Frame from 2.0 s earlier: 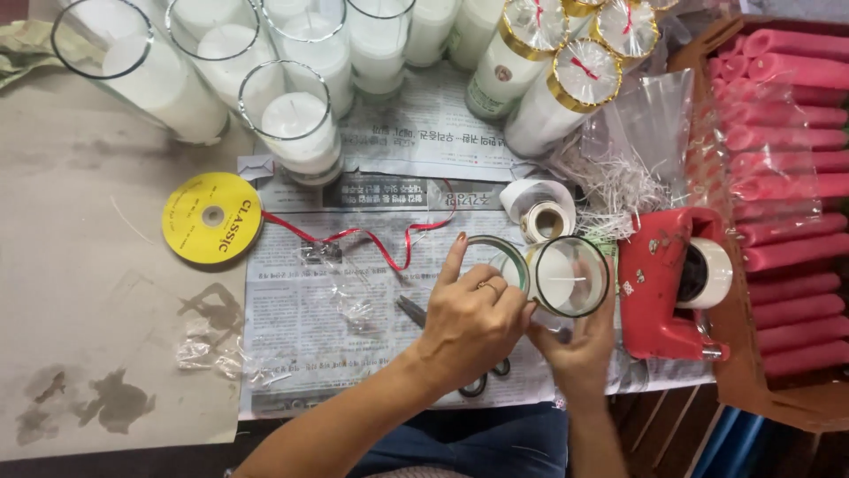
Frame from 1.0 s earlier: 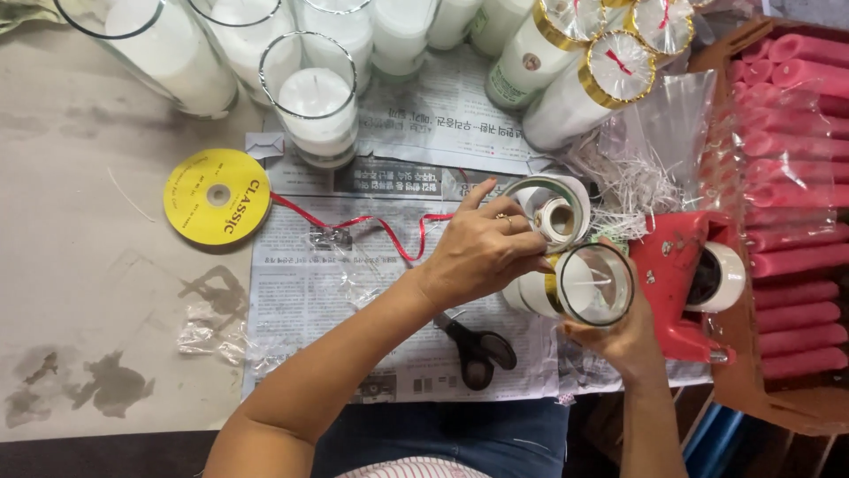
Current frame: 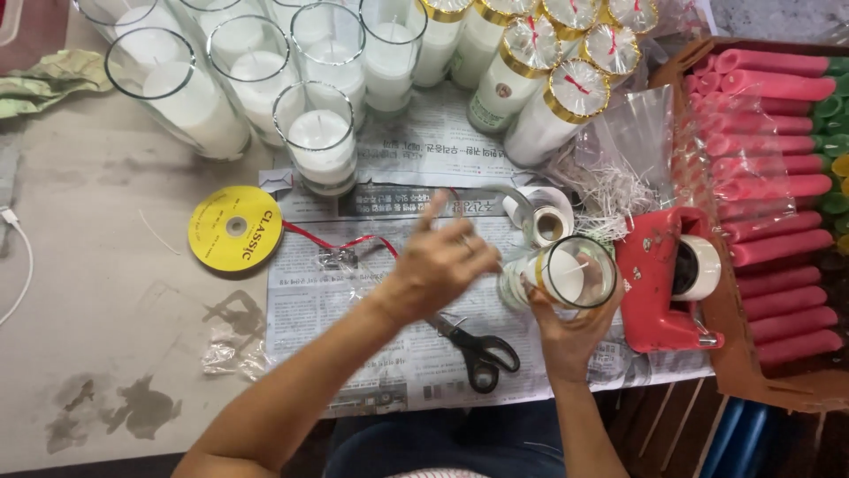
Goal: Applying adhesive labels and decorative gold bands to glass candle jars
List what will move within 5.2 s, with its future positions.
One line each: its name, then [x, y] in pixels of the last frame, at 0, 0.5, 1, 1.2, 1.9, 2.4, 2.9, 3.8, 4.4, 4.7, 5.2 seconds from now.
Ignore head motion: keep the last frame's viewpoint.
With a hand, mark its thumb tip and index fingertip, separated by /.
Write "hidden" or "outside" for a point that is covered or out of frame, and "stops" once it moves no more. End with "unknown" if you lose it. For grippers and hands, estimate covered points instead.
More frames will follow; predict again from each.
gold tape roll: [491, 219] [546, 211] [506, 239] [498, 255] [489, 181] [543, 202] [523, 220] [486, 191] [534, 210] [494, 244] [475, 265]
left hand: [505, 261]/[489, 257] [549, 249]/[534, 236] [546, 278]/[522, 276] [542, 286]/[517, 288] [498, 221]/[483, 214] [540, 238]/[535, 225] [535, 259]/[521, 247] [491, 232]/[479, 225] [542, 251]/[527, 241] [530, 278]/[507, 280] [517, 297]/[498, 299]
right hand: [519, 284]/[600, 256] [546, 331]/[589, 246] [554, 326]/[577, 249] [552, 328]/[574, 231] [518, 312]/[586, 259] [536, 330]/[567, 246] [525, 322]/[589, 256] [509, 291]/[592, 252] [551, 322]/[603, 237] [558, 319]/[577, 252] [503, 293]/[591, 252]

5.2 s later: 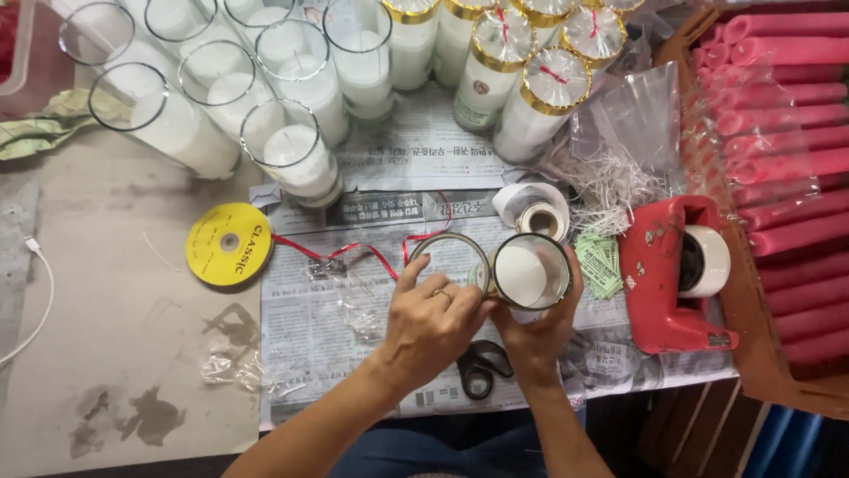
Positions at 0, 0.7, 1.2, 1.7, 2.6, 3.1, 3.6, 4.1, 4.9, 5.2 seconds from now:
gold tape roll: [447, 270] [491, 199] [476, 221] [451, 263] [497, 202] [490, 210] [494, 210] [494, 198] [362, 233] [364, 239]
black-handled scissors: [475, 362] [475, 362] [475, 362] [475, 362] [475, 362] [454, 344] [457, 354] [609, 276] [601, 295] [563, 311]
left hand: [491, 301]/[473, 304] [498, 238]/[487, 230] [489, 257]/[479, 251] [496, 287]/[476, 297] [506, 238]/[498, 232] [499, 239]/[478, 247] [494, 239]/[479, 244] [478, 231]/[462, 249] [418, 284]/[414, 235] [535, 334]/[513, 240]
right hand: [486, 295]/[575, 249] [504, 325]/[551, 249] [517, 327]/[581, 254] [486, 292]/[572, 244] [512, 330]/[541, 236] [487, 358]/[479, 335] [487, 384]/[479, 355] [660, 312]/[652, 260] [616, 323]/[610, 298] [542, 314]/[558, 303]

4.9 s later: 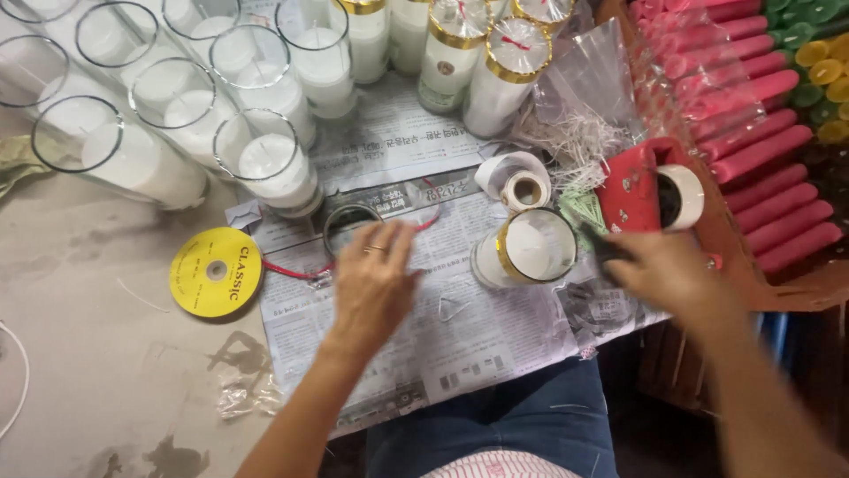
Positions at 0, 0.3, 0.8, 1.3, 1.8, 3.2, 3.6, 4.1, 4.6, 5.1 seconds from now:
glass candle jar: [527, 250] [529, 248] [521, 246] [529, 244] [526, 241] [551, 252] [551, 252] [551, 248] [546, 246] [556, 242]
black-handled scissors: [600, 244] [573, 269] stops
strip of clear tape: hidden hidden hidden [724, 250] [636, 308] [551, 302] [542, 288] [540, 277] [541, 271] hidden
left hand: [422, 271]/[411, 223] [549, 292]/[511, 207] [551, 279]/[487, 203] [523, 301]/[461, 228] [549, 282]/[490, 190] [531, 305]/[522, 299] [519, 282]/[511, 279] [520, 267]/[515, 262] [513, 251]/[505, 251] [533, 282]/[541, 274]
right hand: [614, 269]/[602, 247] [542, 276]/[553, 263] [708, 244]/[702, 237] [745, 274]/[748, 279] [652, 307]/[647, 304] [571, 311]/[574, 309] [566, 299]/[572, 298] [565, 285]/[574, 284] [575, 274]/[586, 264] [563, 293]/[564, 287]

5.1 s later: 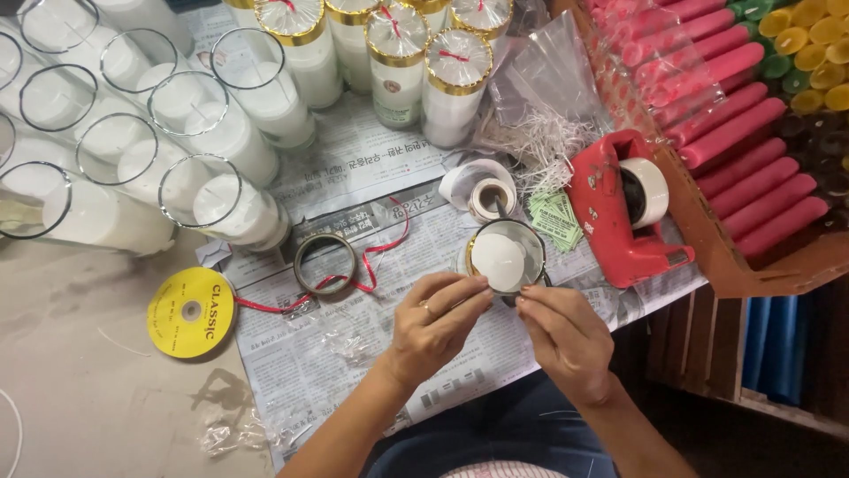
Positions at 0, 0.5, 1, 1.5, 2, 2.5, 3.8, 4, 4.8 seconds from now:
glass candle jar: [503, 259] [503, 258] [466, 247] [472, 252] [472, 252] [473, 258] [483, 268] stops
strip of clear tape: hidden hidden hidden [685, 213] [610, 297] [592, 328] [504, 338] [503, 339] [487, 297]
left hand: [485, 301]/[490, 293] [499, 286]/[482, 287] [492, 274]/[472, 294] [475, 289]/[452, 262] [425, 279]/[413, 256] [492, 298]/[450, 216] [492, 354]/[487, 360] [484, 350]/[481, 353] [460, 294]/[453, 294]
right hand: [520, 307]/[520, 301] [510, 293]/[513, 295] [688, 231]/[687, 224] [726, 231]/[724, 241] [628, 294]/[629, 296] [608, 338]/[600, 334] [579, 348]/[515, 300] [521, 335]/[524, 335] [518, 291]/[520, 289]

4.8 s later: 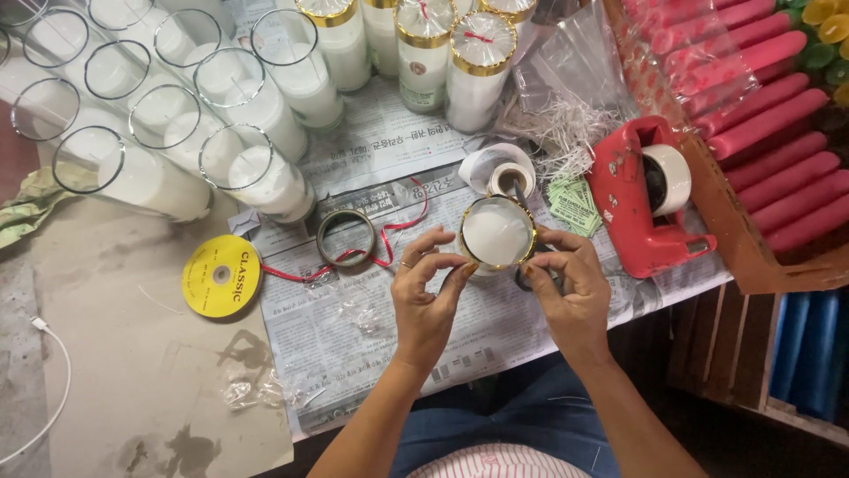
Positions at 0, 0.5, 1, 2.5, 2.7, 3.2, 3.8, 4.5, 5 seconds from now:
glass candle jar: [496, 235] [494, 229] [495, 225] [480, 228] [480, 228] [474, 227] [494, 241] stops
strip of clear tape: hidden hidden hidden [693, 269] [660, 281] [624, 309] [514, 296] [517, 309] [510, 291]
left hand: [472, 263]/[465, 262] [468, 248]/[455, 244] [485, 267]/[494, 263] [446, 257]/[433, 241] [429, 263]/[424, 248] [494, 268]/[454, 190] [531, 346]/[487, 301] [496, 314]/[495, 317] [479, 298]/[474, 297]
right hand: [529, 264]/[532, 263] [534, 252]/[547, 237] [506, 267]/[504, 259] [710, 276]/[710, 278] [680, 275]/[682, 275] [651, 303]/[628, 303] [528, 289]/[526, 313] [600, 314]/[543, 282] [538, 290]/[542, 285]

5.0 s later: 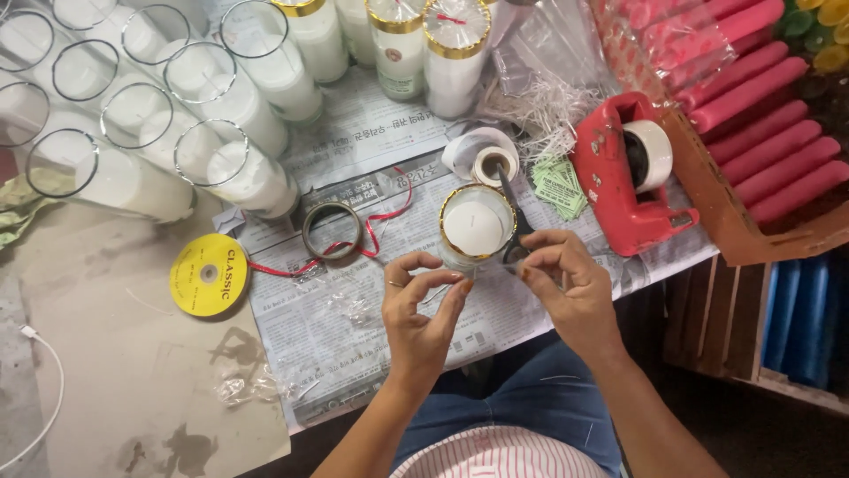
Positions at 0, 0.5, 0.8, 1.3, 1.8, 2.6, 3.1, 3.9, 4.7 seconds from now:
strip of clear tape: [495, 272] [481, 263] [480, 255] hidden hidden hidden hidden hidden hidden
strip of clear tape: hidden hidden hidden hidden hidden hidden [673, 240] [519, 275] [491, 288]
left hand: [463, 281]/[458, 279] [453, 262]/[447, 259] [454, 253]/[446, 247] [441, 244]/[434, 243] [467, 240]/[471, 253] [507, 248]/[481, 235] [417, 257]/[413, 253] [473, 271]/[417, 220] [487, 296]/[480, 305]
right hand: [523, 270]/[526, 265] [513, 259]/[516, 257] [509, 250]/[523, 237] [522, 238]/[525, 239] [488, 250]/[487, 251] [665, 193]/[663, 201] [680, 252]/[680, 254] [534, 279]/[522, 293] [549, 328]/[517, 270]

